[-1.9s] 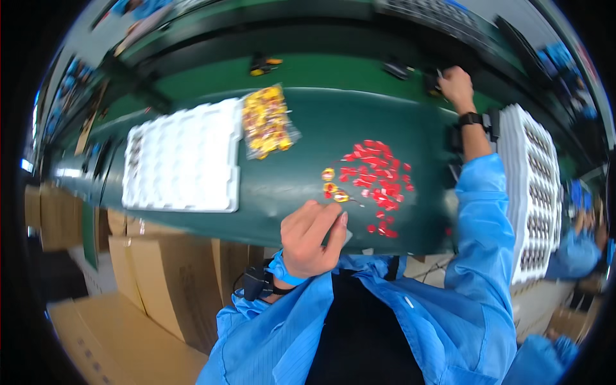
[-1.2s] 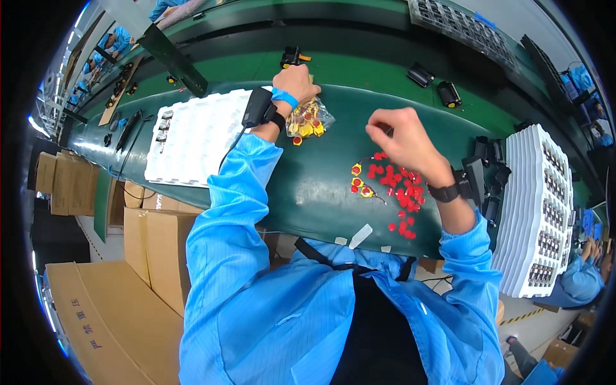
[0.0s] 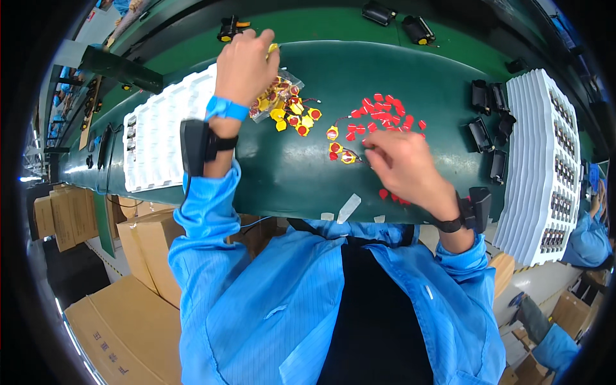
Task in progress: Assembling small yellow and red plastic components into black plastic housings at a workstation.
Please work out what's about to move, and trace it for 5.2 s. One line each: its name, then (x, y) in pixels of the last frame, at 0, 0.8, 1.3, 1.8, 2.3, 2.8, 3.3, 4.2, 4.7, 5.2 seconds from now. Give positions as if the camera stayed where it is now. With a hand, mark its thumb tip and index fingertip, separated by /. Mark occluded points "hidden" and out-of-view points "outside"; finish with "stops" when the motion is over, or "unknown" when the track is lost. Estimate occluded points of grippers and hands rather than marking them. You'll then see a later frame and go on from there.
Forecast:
black plastic housing: (378, 13) (378, 13) (378, 13) (378, 13) (378, 13) (347, 9) (367, 66) (395, 150) (408, 160) (409, 185)
clear bag of yellow and red components: (273, 93) (260, 86) stops
yellow wired disc component: (348, 156) (358, 158) (387, 170) (402, 173) (459, 169) (454, 170) (448, 169) (398, 172) (405, 186) (403, 200)
left hand: (270, 50)/(270, 35) (350, 161)/(348, 168) (381, 171)/(382, 177) (390, 179)/(390, 179) (398, 127)/(386, 121) (337, 12)/(330, 10) (358, 77)/(358, 71) (395, 187)/(394, 170) (404, 203)/(397, 184) (398, 219)/(399, 186)
right hand: (373, 152)/(376, 151) (363, 163)/(362, 157) (394, 176)/(390, 173) (411, 173)/(404, 184) (465, 172)/(457, 177) (460, 173)/(452, 179) (453, 173)/(447, 178) (405, 173)/(413, 171) (411, 186)/(422, 185) (399, 205)/(408, 154)

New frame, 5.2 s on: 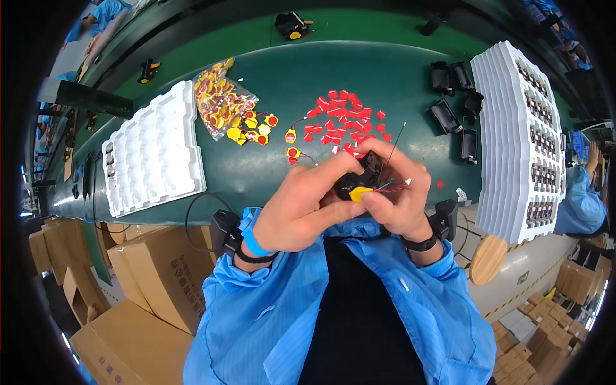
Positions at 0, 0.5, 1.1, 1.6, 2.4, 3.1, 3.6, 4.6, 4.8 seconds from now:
black plastic housing: (359, 177) (362, 169) (378, 101) (369, 81) (369, 81) (377, 90) (410, 170) (403, 170) (401, 174)
yellow wired disc component: (361, 193) (354, 188) (375, 121) hidden hidden hidden hidden hidden hidden
black and metal roller mechanism: (111, 171) (111, 171) (111, 171) (146, 165) (269, 153) (429, 152) (424, 175) (414, 174) (412, 179)
left hand: (357, 213)/(355, 179) (357, 176)/(359, 172) (317, 154)/(321, 135) (110, 163)/(112, 157) (262, 191)/(276, 172) (369, 110)/(382, 74) (391, 189)/(403, 173) (394, 159)/(392, 144) (398, 160)/(388, 153)
right hand: (357, 198)/(362, 146) (351, 182)/(360, 148) (382, 129)/(388, 104) (406, 112)/(391, 87) (321, 212)/(297, 141) (421, 177)/(439, 144) (420, 197)/(432, 174) (410, 197)/(419, 177) (405, 202)/(417, 180)

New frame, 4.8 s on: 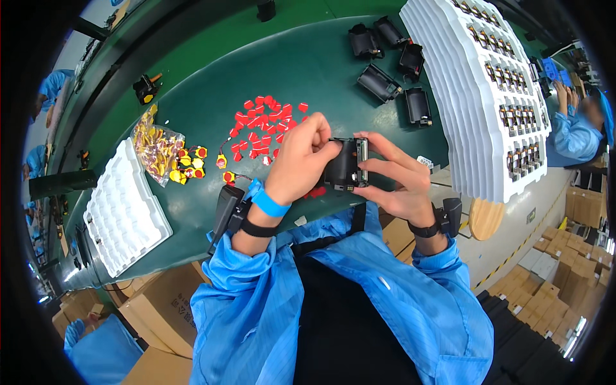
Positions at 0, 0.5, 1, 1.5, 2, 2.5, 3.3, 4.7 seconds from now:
black plastic housing: (343, 163) (311, 185) (285, 184) (276, 200) (238, 193) (287, 7) hidden (205, 30)
black plastic housing: (266, 11) (266, 11) (266, 11) (266, 11) (266, 11) (266, 11) (205, 26) (213, 80)
yellow wired disc component: hidden hidden hidden hidden hidden (287, 15) hidden (201, 43)
black and metal roller mechanism: (361, 163) (331, 188) (288, 176) (272, 185) (214, 188) hidden hidden hidden
left hand: (337, 149)/(324, 144) (326, 171)/(317, 157) (298, 174)/(283, 143) (300, 180)/(291, 154) (276, 175)/(237, 128) (198, 230)/(186, 223) (163, 230)/(144, 223) (267, 188)/(268, 182)
right hand: (358, 191)/(362, 165) (347, 210)/(347, 178) (324, 170)/(331, 179) (319, 172)/(319, 172) (294, 160)/(298, 159) outside (225, 22)/(228, 12) (276, 168)/(273, 181)

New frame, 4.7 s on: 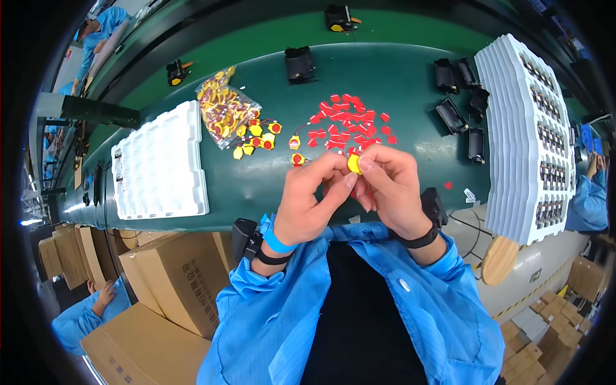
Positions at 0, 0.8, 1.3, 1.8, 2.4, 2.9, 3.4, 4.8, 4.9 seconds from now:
black plastic housing: (299, 64) (299, 64) (295, 61) (356, 147) (354, 155) (353, 153) (362, 171) (401, 165) (401, 165)
black plastic housing: hidden hidden hidden hidden hidden hidden hidden (170, 153) (182, 132)
yellow wired disc component: (354, 164) (416, 178) (408, 172) (366, 164) (360, 177) (364, 182) (363, 185) hidden hidden
left hand: (348, 178)/(349, 172) (333, 161)/(328, 161) (304, 83)/(299, 71) (356, 177)/(362, 158) (347, 192)/(349, 174) (360, 187)/(349, 181) (363, 179)/(364, 174) (161, 164)/(158, 165) (182, 146)/(177, 152)
right hand: (363, 161)/(355, 172) (424, 177)/(416, 186) (413, 178)/(407, 183) (379, 166)/(381, 167) (368, 179)/(379, 188) (375, 182)/(377, 176) (365, 181)/(365, 142) (429, 178)/(430, 149) (439, 172)/(440, 143)

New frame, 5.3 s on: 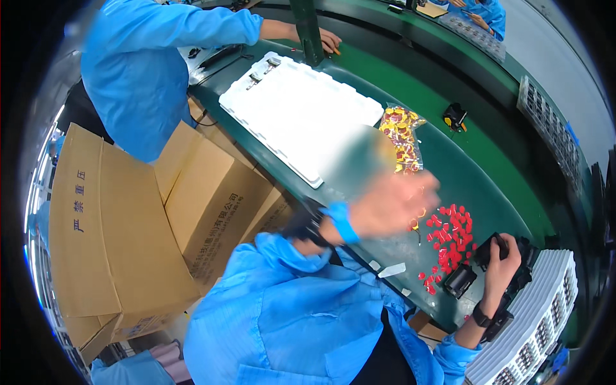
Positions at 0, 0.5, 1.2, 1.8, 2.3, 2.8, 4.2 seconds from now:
black plastic housing: (459, 280) (459, 280) (459, 280) (458, 283) (458, 285) (457, 283) (447, 289)
black and metal roller mechanism: (254, 78) (258, 79) (432, 303) (480, 309) (476, 302) (471, 295) (464, 295)
left hand: (431, 202)/(429, 188) (252, 85)/(261, 79) (416, 294)/(433, 299) (438, 286)/(473, 265) (434, 293)/(472, 267) (435, 293)/(473, 264) (441, 286)/(457, 275)
right hand: (495, 239)/(501, 236) (500, 277)/(503, 274) (414, 316)/(447, 284) (462, 320)/(481, 301) (454, 322)/(477, 300) (443, 314)/(462, 288) (456, 294)/(457, 289)

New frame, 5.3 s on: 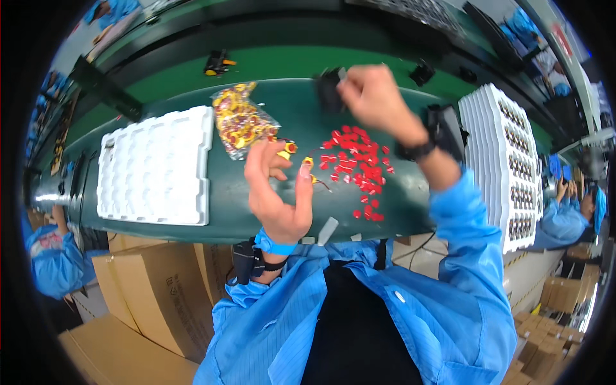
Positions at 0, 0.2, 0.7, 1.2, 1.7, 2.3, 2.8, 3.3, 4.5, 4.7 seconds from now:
black plastic housing: (332, 90) (344, 56) (328, 56) stops
black plastic housing: (422, 72) (422, 72) (422, 72) (422, 72) (422, 72) (422, 72) (422, 72) (422, 72) (372, 182) (379, 185)
yellow wired disc component: hidden (343, 67) (326, 64) stops
yellow wired disc component: (308, 163) (308, 163) (308, 163) (308, 163) (331, 174) (360, 189) (367, 213) (423, 191) (421, 164) (423, 144)
left hand: (301, 168)/(269, 138) (273, 205)/(259, 186) (174, 173)/(173, 170) (294, 171)/(289, 169) (309, 167)/(299, 164) (348, 198)/(348, 189) (361, 215)/(363, 217) (333, 153)/(319, 154) (407, 160)/(399, 182) (388, 192)/(384, 204)
right hand: (343, 87)/(352, 92) (355, 51)/(359, 52) (360, 52)/(367, 63) (392, 196)/(392, 199) (388, 183)/(388, 181) (372, 187)/(369, 197) (382, 206)/(380, 220) (431, 193)/(425, 202) (437, 168)/(439, 157) (439, 148)/(430, 158)

